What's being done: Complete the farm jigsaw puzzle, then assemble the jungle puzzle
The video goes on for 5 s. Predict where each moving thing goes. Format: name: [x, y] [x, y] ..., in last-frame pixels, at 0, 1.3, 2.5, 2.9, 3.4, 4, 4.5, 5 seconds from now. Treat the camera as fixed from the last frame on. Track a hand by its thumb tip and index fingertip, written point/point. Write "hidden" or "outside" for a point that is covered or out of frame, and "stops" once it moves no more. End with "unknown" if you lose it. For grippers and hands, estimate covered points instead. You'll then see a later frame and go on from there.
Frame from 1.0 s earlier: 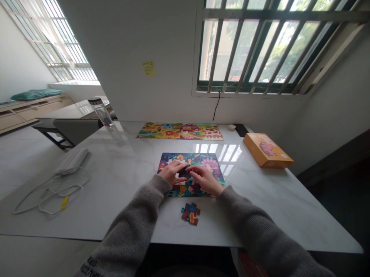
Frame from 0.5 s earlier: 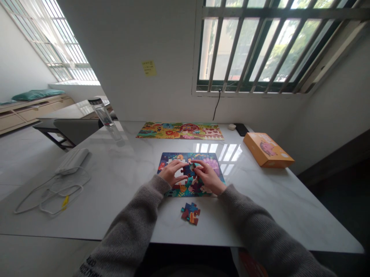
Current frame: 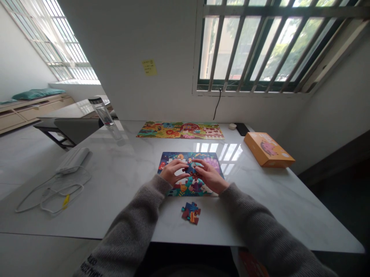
dark blue jigsaw piece: [190, 169] [187, 171] [190, 164] [190, 164] [182, 165] [182, 166] [189, 175] [188, 176]
left hand: [189, 175]/[189, 167] [191, 175]/[189, 171] [185, 171]/[187, 169] [184, 171]/[186, 170] [180, 170]/[180, 168] [179, 170]/[179, 169] [186, 176]/[186, 173] [186, 181]/[187, 177]
right hand: [195, 167]/[192, 161] [208, 160]/[205, 154] [196, 167]/[197, 165] [198, 167]/[196, 166] [200, 165]/[198, 161] [203, 163]/[200, 161] stops

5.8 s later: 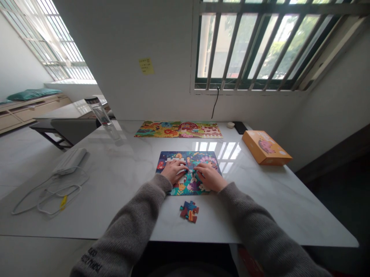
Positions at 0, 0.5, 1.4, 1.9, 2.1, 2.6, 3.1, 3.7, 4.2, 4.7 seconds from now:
orange and teal jigsaw piece: hidden hidden [201, 167] [189, 172] [190, 172] [190, 171] [190, 168] [188, 170] [180, 177] [178, 181]
left hand: [185, 172]/[188, 171] [184, 172]/[188, 170] [177, 167]/[179, 162] [186, 179]/[187, 167] [185, 178]/[186, 168] [186, 175]/[188, 166] [186, 176]/[186, 165] [184, 176]/[186, 166] [176, 179]/[178, 168] [175, 183]/[180, 177]
right hand: [197, 172]/[191, 172] [202, 168]/[196, 165] [203, 171]/[201, 160] [193, 177]/[188, 164] [192, 175]/[189, 164] [193, 170]/[192, 167] [195, 167]/[195, 166] [193, 177]/[191, 170] [186, 180]/[184, 173] [181, 184]/[181, 178]

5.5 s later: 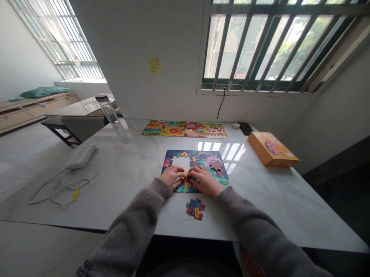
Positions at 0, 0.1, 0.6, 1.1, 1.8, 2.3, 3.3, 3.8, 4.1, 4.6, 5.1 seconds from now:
blue, red and orange jigsaw piece: [195, 209] [195, 209] [195, 208] [195, 201] [187, 167] [188, 170] stops
left hand: [182, 179]/[186, 178] [182, 179]/[186, 178] [182, 179]/[186, 178] [181, 173]/[183, 173] [186, 169]/[184, 169] [184, 171]/[185, 165] [182, 175]/[182, 173] [178, 172]/[181, 169] [179, 174]/[182, 171] [180, 176]/[183, 172] [181, 178]/[184, 172]
right hand: [191, 180]/[188, 178] [192, 180]/[189, 179] [197, 220]/[192, 203] [199, 206]/[191, 190] [188, 175]/[186, 162] [193, 171]/[189, 164] [192, 176]/[187, 168] [191, 171]/[187, 167] [189, 171]/[185, 168] [190, 173]/[185, 169] [193, 207]/[192, 194]

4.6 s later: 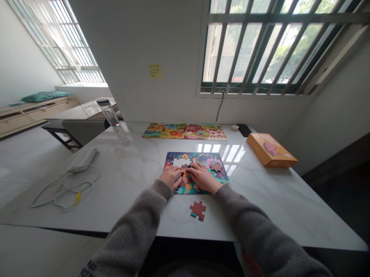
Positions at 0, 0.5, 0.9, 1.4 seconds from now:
right hand: [191, 174]/[185, 171] [194, 209]/[192, 195] [198, 220]/[201, 206] [199, 201]/[196, 198]

